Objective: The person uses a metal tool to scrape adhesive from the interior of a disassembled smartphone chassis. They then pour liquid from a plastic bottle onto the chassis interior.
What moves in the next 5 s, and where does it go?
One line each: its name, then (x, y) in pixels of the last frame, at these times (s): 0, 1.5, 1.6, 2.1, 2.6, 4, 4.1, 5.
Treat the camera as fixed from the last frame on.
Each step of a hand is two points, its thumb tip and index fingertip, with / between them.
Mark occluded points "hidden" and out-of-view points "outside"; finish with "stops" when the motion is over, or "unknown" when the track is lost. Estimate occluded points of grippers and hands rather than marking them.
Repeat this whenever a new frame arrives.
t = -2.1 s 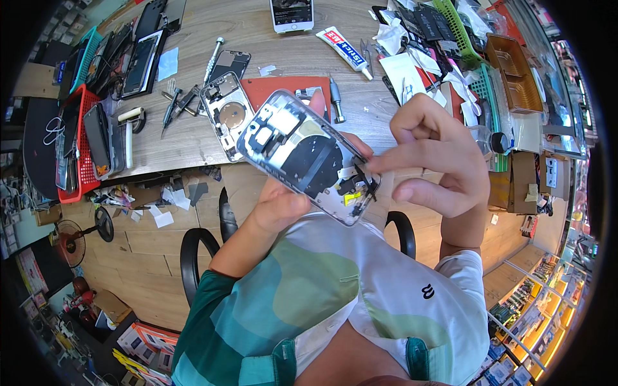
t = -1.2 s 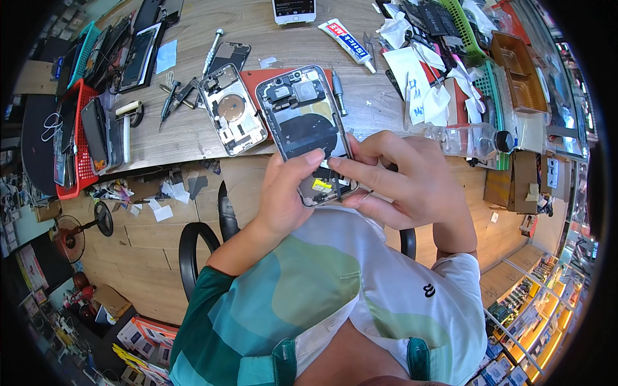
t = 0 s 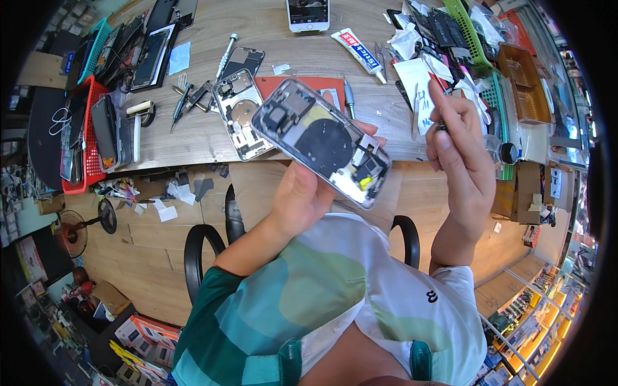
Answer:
open smartphone chassis with black coil pad and yellow sticker: (322, 143) (339, 162) (339, 163) (339, 160) (334, 160) (334, 158) stops
gray metal precision screwdriver: (441, 126) (371, 161) (369, 162) (368, 157) (355, 164) (353, 161) stops
left hand: (296, 164)/(336, 101) (372, 215)/(307, 110) (370, 217)/(306, 112) (369, 216)/(311, 111) (364, 212)/(298, 106) (360, 213)/(303, 111) (360, 209)/(303, 111) (364, 213)/(298, 106)
right hand: (438, 138)/(433, 90) (367, 181)/(393, 174) (373, 175)/(394, 174) (360, 177)/(385, 164) (349, 202)/(359, 185) (350, 194)/(363, 165) (350, 196)/(357, 164) (363, 188)/(362, 148)

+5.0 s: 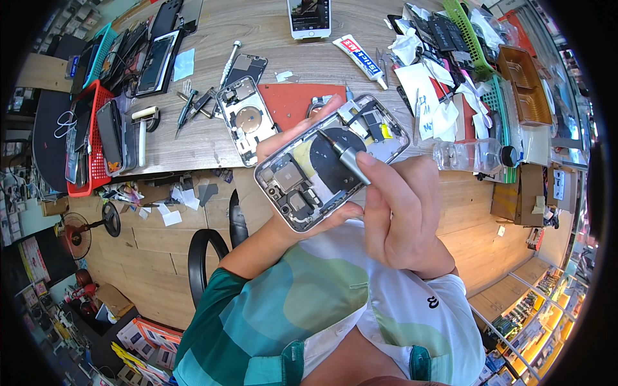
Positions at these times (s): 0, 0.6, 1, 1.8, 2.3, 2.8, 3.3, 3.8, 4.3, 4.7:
open smartphone chassis with black coil pad and yellow sticker: (332, 161) (329, 160) (329, 160) (331, 161) (332, 162) (333, 162) (330, 160) (338, 168) (346, 180) (345, 183)
gray metal precision screwdriver: (354, 165) (355, 165) (356, 164) (357, 163) (358, 164) (361, 166) (417, 165) (460, 123) (535, 147) (384, 185)
left hand: (364, 218)/(300, 112) (362, 222)/(298, 113) (366, 219)/(297, 113) (366, 222)/(298, 115) (369, 220)/(300, 118) (368, 221)/(301, 117) (367, 223)/(302, 118) (372, 229)/(312, 129) (365, 246)/(325, 141) (370, 242)/(330, 144)
right hand: (364, 193)/(362, 153) (360, 192)/(362, 151) (367, 191)/(368, 153) (363, 192)/(368, 162) (366, 189)/(369, 160) (369, 189)/(375, 162) (419, 186)/(427, 164) (466, 158)/(473, 128) (507, 129)/(513, 103) (386, 179)/(369, 150)

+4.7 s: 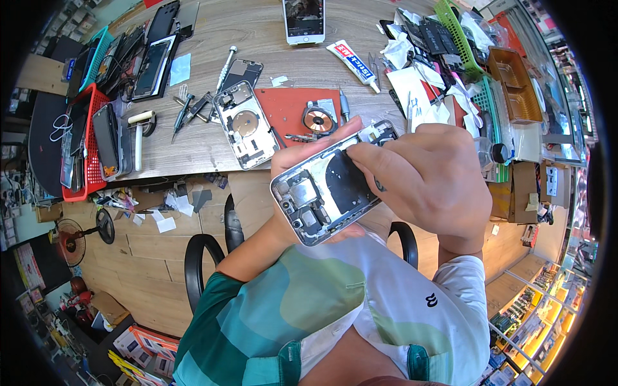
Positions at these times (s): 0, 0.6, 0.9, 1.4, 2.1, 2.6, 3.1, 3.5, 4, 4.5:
open smartphone chassis with black coil pad and yellow sticker: (342, 182) (345, 187) (345, 189) (339, 185) (334, 172) (336, 170) (337, 170) (336, 169) (334, 159) (332, 159)
gray metal precision screwdriver: (380, 183) (393, 177) (400, 174) (411, 168) (506, 199) (375, 182) (365, 181) (357, 180) (341, 164) (343, 168)
left hand: (367, 240)/(327, 145) (365, 243)/(335, 147) (362, 248)/(333, 152) (355, 248)/(322, 144) (361, 235)/(310, 129) (366, 233)/(309, 124) (370, 235)/(309, 125) (370, 231)/(309, 118) (349, 221)/(299, 115) (350, 225)/(299, 116)
right hand: (381, 179)/(364, 150) (384, 190)/(374, 167) (392, 181)/(383, 163) (415, 162)/(408, 151) (539, 274)/(545, 191) (359, 216)/(388, 195) (346, 209)/(372, 193) (340, 215)/(364, 190) (344, 201)/(345, 159) (349, 202)/(349, 157)

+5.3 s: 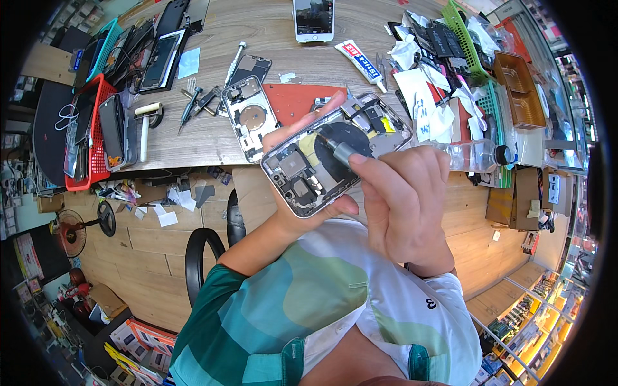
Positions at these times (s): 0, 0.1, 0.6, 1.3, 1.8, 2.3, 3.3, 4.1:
open smartphone chassis with black coil pad and yellow sticker: (336, 154) (337, 155) (337, 155) (339, 154) (340, 155) (337, 155) (349, 175) (351, 177)
gray metal precision screwdriver: (349, 159) (351, 159) (352, 159) (361, 158) (360, 159) (401, 159) (516, 122) hidden
left hand: (355, 217)/(307, 110) (354, 216)/(306, 113) (357, 219)/(306, 113) (359, 218)/(308, 109) (361, 217)/(310, 113) (360, 218)/(309, 112) (366, 243)/(329, 131) (373, 235)/(333, 131)
right hand: (358, 199)/(352, 158) (358, 197)/(353, 158) (367, 183)/(363, 159) (370, 184)/(374, 162) (367, 188)/(371, 164) (402, 179)/(410, 159) (547, 112)/(533, 75) (383, 174)/(369, 147)

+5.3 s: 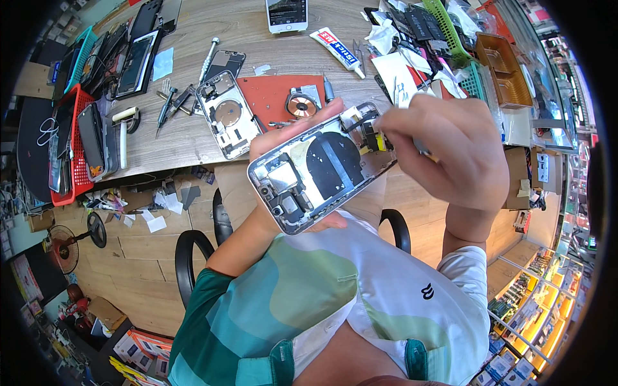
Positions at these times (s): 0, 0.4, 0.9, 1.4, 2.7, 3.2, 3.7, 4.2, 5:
open smartphone chassis with black coil pad and yellow sticker: (324, 167) (330, 176) (335, 177) (333, 178) (322, 157) (311, 148) (311, 152) (312, 154) (320, 150)
gray metal precision screwdriver: (421, 146) (420, 143) (419, 139) (418, 135) (464, 150) (338, 159) (329, 160) (318, 170) (315, 164)
left hand: (352, 232)/(304, 121) (342, 249)/(315, 118) (344, 245)/(320, 123) (338, 247)/(318, 121) (356, 218)/(291, 114) (351, 207)/(282, 107) (346, 204)/(282, 109) (346, 200)/(281, 111) (349, 192)/(286, 112)
right hand: (400, 140)/(393, 129) (392, 192)/(378, 177) (383, 183)/(379, 177) (406, 141)/(397, 137) (526, 173)/(505, 135) (341, 175)/(364, 164) (334, 176)/(344, 168) (317, 205)/(332, 168) (322, 194)/(320, 172)

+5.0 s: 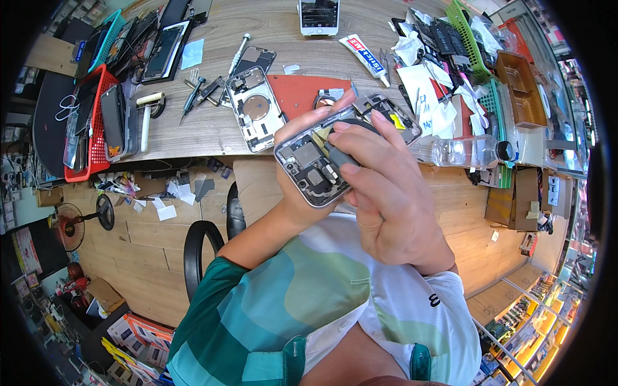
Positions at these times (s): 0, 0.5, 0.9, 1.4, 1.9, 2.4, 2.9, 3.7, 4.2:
gray metal precision screwdriver: (343, 161) (340, 163) (342, 168) (343, 171) stops
left hand: (369, 193)/(316, 111) (361, 210)/(316, 109) (362, 207)/(314, 114) (366, 198)/(316, 109) (372, 206)/(319, 114) (375, 200)/(320, 116) (374, 209)/(323, 118) (369, 209)/(317, 112) (365, 209)/(317, 111)
right hand: (346, 191)/(349, 169) (353, 185)/(348, 164) (348, 191)/(347, 170) (341, 195)/(345, 177) (341, 200)/(346, 186) (342, 193)/(356, 185) (341, 192)/(357, 179) (344, 194)/(351, 167) (343, 194)/(346, 168)

